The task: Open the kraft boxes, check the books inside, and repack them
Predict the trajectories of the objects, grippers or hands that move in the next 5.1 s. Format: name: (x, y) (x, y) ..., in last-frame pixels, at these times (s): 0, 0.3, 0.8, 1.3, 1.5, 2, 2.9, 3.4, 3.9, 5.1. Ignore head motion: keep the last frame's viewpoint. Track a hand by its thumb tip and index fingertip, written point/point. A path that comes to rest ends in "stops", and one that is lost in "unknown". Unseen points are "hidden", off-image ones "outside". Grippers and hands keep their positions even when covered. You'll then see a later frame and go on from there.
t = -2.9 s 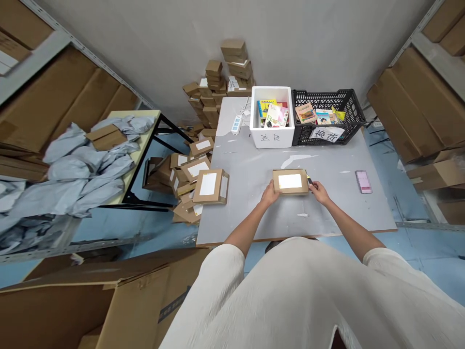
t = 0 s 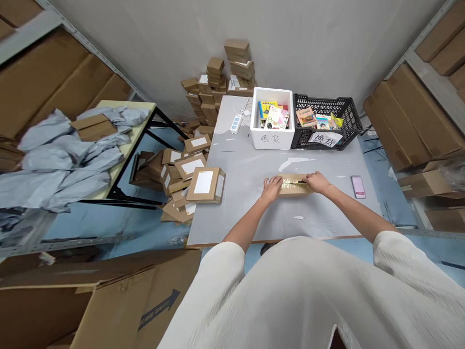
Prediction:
black and yellow utility knife: (302, 181) (306, 180) (319, 180) (327, 182) (324, 183) (315, 184) (322, 186) (320, 188) (325, 182) (308, 176)
left hand: (279, 188)/(286, 180) (278, 188)/(286, 180) (277, 187)/(285, 180) (295, 192)/(298, 183) (299, 193)/(301, 185) (297, 193)/(301, 185) (297, 183)/(302, 175) (296, 186)/(303, 176) (297, 187)/(302, 177) (301, 192)/(287, 174)
right hand: (306, 182)/(305, 184) (311, 181)/(308, 182) (323, 181)/(321, 182) (331, 184)/(327, 183) (328, 185)/(325, 185) (320, 185)/(319, 187) (325, 187)/(324, 190) (321, 192)/(317, 186) (327, 187)/(326, 181) (306, 180)/(307, 179)

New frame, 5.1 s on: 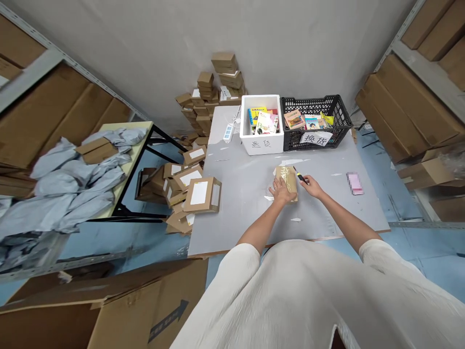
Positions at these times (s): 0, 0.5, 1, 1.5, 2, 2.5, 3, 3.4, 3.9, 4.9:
small kraft box: (286, 181) (285, 187) (284, 189) stops
black and yellow utility knife: (302, 177) (307, 183) (309, 182) (308, 186) (319, 195) (320, 199) (314, 191) stops
left hand: (296, 194)/(281, 177) (284, 199)/(290, 182) (284, 200)/(289, 190) (284, 201)/(290, 192) (283, 201)/(289, 193) (284, 202)/(291, 192) (287, 193)/(291, 181) stops
right hand: (300, 181)/(301, 180) (302, 184)/(306, 184) (308, 186)/(309, 187) (310, 187)/(310, 187) (312, 197)/(316, 196) (312, 200)/(316, 200) (313, 194)/(310, 193) stops

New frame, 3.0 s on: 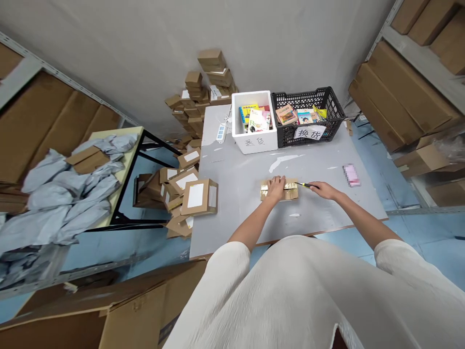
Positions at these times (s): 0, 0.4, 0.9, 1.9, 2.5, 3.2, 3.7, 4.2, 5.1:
black and yellow utility knife: (307, 185) (306, 189) (306, 190) (307, 187) (313, 180) (317, 182) (310, 192) stops
left hand: (283, 190)/(286, 177) (285, 187)/(286, 177) (284, 186)/(285, 177) (283, 187)/(284, 178) (284, 191)/(284, 180) (280, 196)/(281, 188) (270, 193)/(261, 182) (269, 193)/(258, 179) (264, 194)/(265, 196)
right hand: (309, 188)/(306, 188) (308, 193)/(303, 187) (308, 194)/(303, 188) (308, 191)/(305, 186) (314, 187)/(313, 183) (311, 189)/(315, 186) (299, 187)/(298, 182) (299, 180)/(299, 177) (294, 175)/(291, 174)

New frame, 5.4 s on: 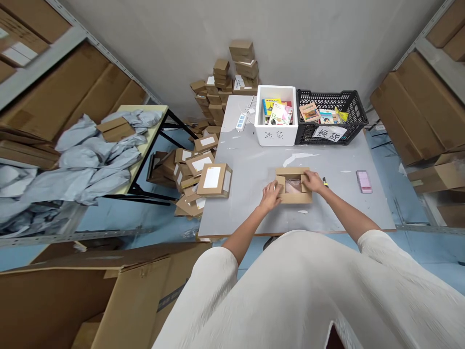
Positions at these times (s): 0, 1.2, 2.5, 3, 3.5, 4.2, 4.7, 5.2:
small kraft box: (294, 185) (294, 185) (293, 185) (292, 185) (292, 184) (288, 180) (280, 168) (279, 168)
translucent white wrapping sheet: (293, 185) (293, 185) (283, 189) (283, 188) (283, 185) (304, 150) (310, 172) (308, 175)
small peach-colored book: hidden hidden hidden hidden hidden (309, 163) (314, 189) (303, 198)
left hand: (280, 199)/(284, 187) (281, 198)/(282, 173) (283, 201)/(280, 175) (283, 200)/(280, 176) (281, 199)/(279, 181) (281, 194)/(276, 183) (277, 183)/(270, 173) (274, 185)/(270, 173)
right hand: (304, 180)/(303, 173) (314, 183)/(310, 173) (290, 192)/(288, 194) (288, 192)/(287, 195) (292, 187)/(291, 189) (319, 153)/(319, 151) (320, 182)/(318, 179) (314, 186)/(312, 180)

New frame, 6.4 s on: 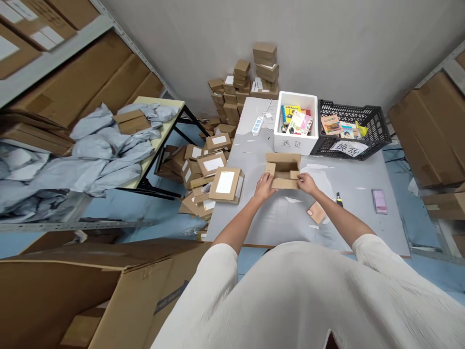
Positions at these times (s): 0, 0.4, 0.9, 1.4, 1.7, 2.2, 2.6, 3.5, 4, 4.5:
translucent white wrapping sheet: (321, 184) (321, 184) (321, 184) (319, 192) (318, 192) (314, 187) (318, 188) (280, 157) (284, 159) (283, 163)
left hand: (278, 189)/(275, 178) (276, 185)/(273, 171) (307, 192)/(311, 183) (318, 212)/(317, 202) (316, 214)/(315, 207) (315, 204)/(315, 193) (314, 192)/(317, 189) (272, 157)/(279, 152) (275, 166)/(278, 166) (275, 171)/(281, 165)
right hand: (299, 182)/(296, 180) (296, 177)/(292, 173) (324, 192)/(319, 188) (327, 215)/(323, 201) (326, 212)/(323, 204) (325, 198)/(321, 197) (320, 190)/(318, 185) (280, 155)/(281, 152) (283, 168)/(278, 163) (284, 173)/(278, 173)

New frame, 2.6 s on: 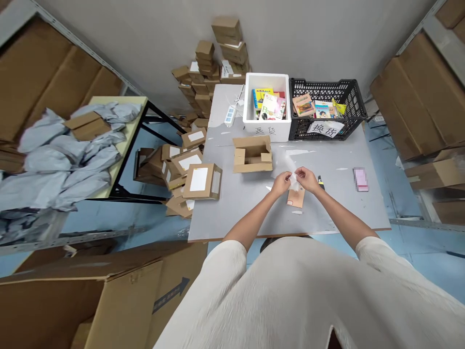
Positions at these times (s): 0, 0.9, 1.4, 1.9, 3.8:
translucent white wrapping sheet: (293, 174) (246, 147) (256, 148) stops
left hand: (291, 179)/(294, 176) (237, 147)/(245, 141) (249, 156)/(252, 156) (250, 162)/(255, 156) (289, 192)/(288, 181)
right hand: (296, 176)/(295, 172) (245, 145)/(248, 141) (258, 158)/(252, 153) (258, 163)/(253, 163) (302, 189)/(298, 187)

